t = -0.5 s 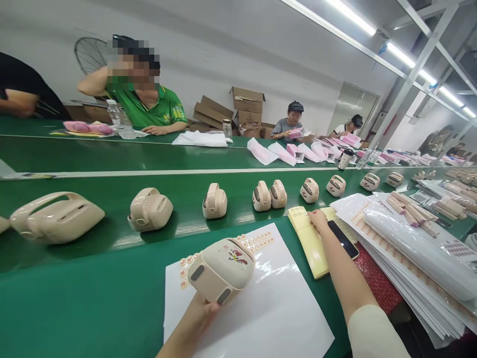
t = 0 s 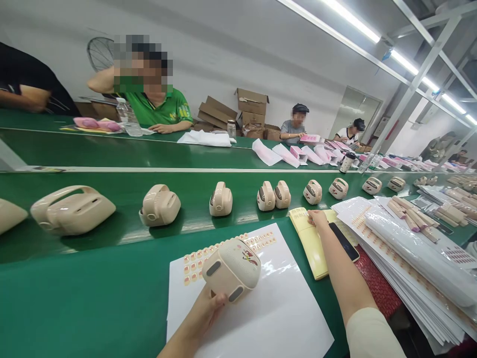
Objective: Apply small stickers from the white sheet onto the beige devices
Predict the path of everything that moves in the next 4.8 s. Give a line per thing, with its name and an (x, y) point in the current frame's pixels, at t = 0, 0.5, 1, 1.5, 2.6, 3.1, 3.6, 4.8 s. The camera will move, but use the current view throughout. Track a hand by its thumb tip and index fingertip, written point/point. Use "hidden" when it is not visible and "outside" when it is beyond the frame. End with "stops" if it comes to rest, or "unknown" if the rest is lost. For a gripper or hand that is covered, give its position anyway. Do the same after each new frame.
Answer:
beige device with handle: (232, 271) (229, 269) (231, 262) (229, 263) (194, 265) (188, 263) stops
left hand: (222, 293)/(239, 260) (206, 277)/(224, 252) (223, 267)/(224, 250) (224, 264)/(223, 250) (157, 266)/(187, 246) (154, 273)/(190, 244) (159, 272)/(187, 246) (162, 271)/(187, 248)
right hand: (308, 207)/(309, 207) (309, 206)/(309, 207) (247, 248)/(252, 249) (242, 258)/(245, 259) (259, 229)/(256, 221) (219, 246)/(224, 248) (206, 258)/(214, 260) (248, 231)/(244, 228)

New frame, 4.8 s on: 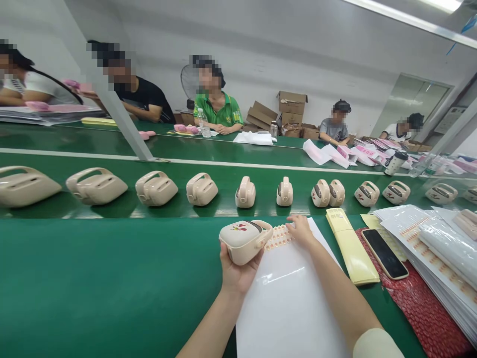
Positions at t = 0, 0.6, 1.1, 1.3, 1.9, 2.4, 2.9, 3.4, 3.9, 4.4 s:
beige device with handle: (244, 240) (275, 251) (280, 254) (281, 253) (284, 256) (297, 245) (317, 188) (323, 191) stops
beige device with handle: (320, 193) (320, 193) (320, 193) (320, 193) (320, 193) (320, 193) (320, 193) (331, 190) (317, 204) (273, 253)
left hand: (226, 243)/(241, 229) (278, 270)/(267, 236) (281, 272)/(272, 238) (281, 273)/(272, 239) (282, 273)/(275, 240) (280, 273)/(276, 244) (289, 278)/(291, 267) (289, 276)/(291, 268) (273, 268)/(274, 239) (249, 250)/(260, 239)
right hand: (286, 224)/(282, 220) (276, 235)/(281, 239) (278, 243)/(283, 249) (278, 244)/(280, 250) (274, 253)/(276, 226) (304, 231)/(312, 235) (317, 190)/(320, 194) (338, 194)/(338, 191) (318, 212)/(320, 220) (338, 218)/(338, 217)

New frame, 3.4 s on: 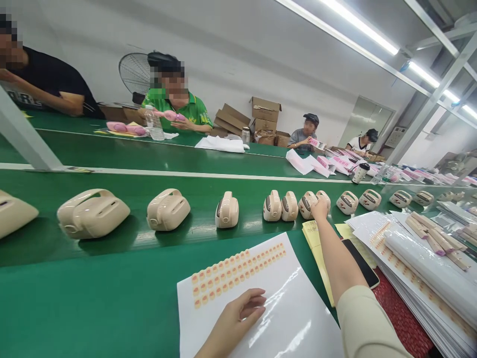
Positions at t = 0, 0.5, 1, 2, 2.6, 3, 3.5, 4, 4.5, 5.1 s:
beige device with handle: (308, 205) (294, 244) (242, 294) (240, 305) (236, 315) (236, 310) (242, 296) (240, 289) (189, 287) (182, 294)
left hand: (263, 309)/(266, 296) (243, 306)/(245, 264) (211, 287)/(227, 267) (230, 275)/(228, 260) (232, 275)/(229, 259) (232, 274)/(229, 260) (219, 272)/(232, 263) (223, 279)/(228, 263) (151, 291)/(188, 255) (170, 284)/(196, 251)
right hand: (314, 203)/(313, 201) (295, 228)/(297, 236) (315, 229)/(315, 229) (258, 278)/(264, 279) (255, 278)/(260, 281) (253, 285)/(257, 291) (322, 212)/(321, 216) (315, 222)/(317, 223) (270, 240)/(265, 232) (225, 260)/(230, 266)

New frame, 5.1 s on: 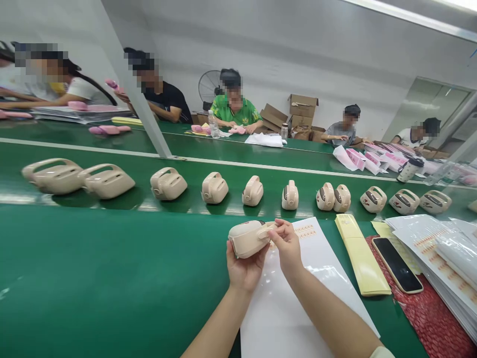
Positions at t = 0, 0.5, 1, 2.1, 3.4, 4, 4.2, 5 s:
beige device with handle: (250, 239) (251, 240) (255, 241) (270, 243) (285, 255) (290, 265) (307, 254) (329, 193)
left hand: (232, 241)/(248, 222) (235, 241)/(252, 224) (238, 243)/(257, 225) (271, 260)/(256, 226) (283, 271)/(279, 238) (286, 292)/(281, 242) (281, 272)/(284, 245) (294, 280)/(297, 278)
right hand: (269, 231)/(272, 238) (269, 232)/(270, 241) (265, 240)/(273, 226) (285, 214)/(284, 220) (285, 258)/(291, 225) (289, 239)/(292, 244) (313, 235)/(320, 244) (330, 190)/(331, 194)

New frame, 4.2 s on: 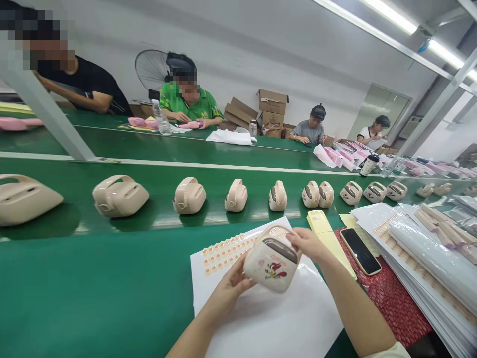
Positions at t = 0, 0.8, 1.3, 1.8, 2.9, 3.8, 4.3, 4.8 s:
beige device with handle: (272, 261) (296, 191) (316, 195) stops
beige device with handle: (311, 195) (311, 195) (317, 189) (242, 275) (242, 263) (248, 263) stops
left hand: (249, 282)/(254, 250) (265, 287)/(270, 283) (267, 284)/(271, 278) unknown
right hand: (284, 236)/(292, 244) (302, 187)/(303, 191) (320, 189)/(320, 191) (268, 248)/(270, 260) (315, 216)/(317, 219) unknown

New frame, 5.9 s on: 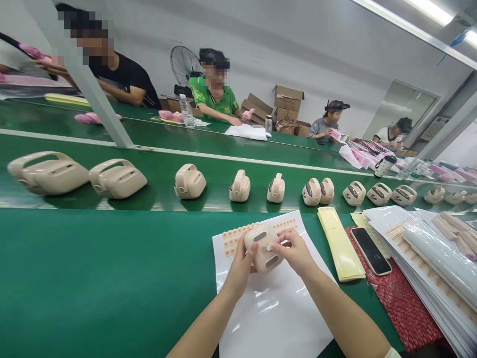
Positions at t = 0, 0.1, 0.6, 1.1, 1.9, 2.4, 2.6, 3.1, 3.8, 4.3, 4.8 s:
beige device with handle: (264, 248) (264, 248) (252, 248) (227, 242) (225, 235) (232, 237) (232, 238) (234, 238) (220, 236) (260, 248) (264, 252)
left hand: (257, 238)/(256, 231) (258, 238)/(256, 230) (238, 234)/(248, 229) (202, 243)/(221, 223) (200, 239)/(219, 218) (212, 242)/(228, 220) (213, 242)/(229, 221) (212, 242)/(233, 222) (198, 241)/(214, 222) (267, 268)/(256, 231) (267, 270)/(262, 235)
right hand: (269, 246)/(274, 247) (270, 247)/(273, 249) (333, 203)/(332, 207) (330, 204)/(331, 202) (249, 224)/(252, 227) (246, 231)/(250, 237) (248, 231)/(250, 237) (248, 233)/(257, 217) (251, 226)/(252, 225) (262, 229)/(265, 229) (265, 242)/(268, 242)

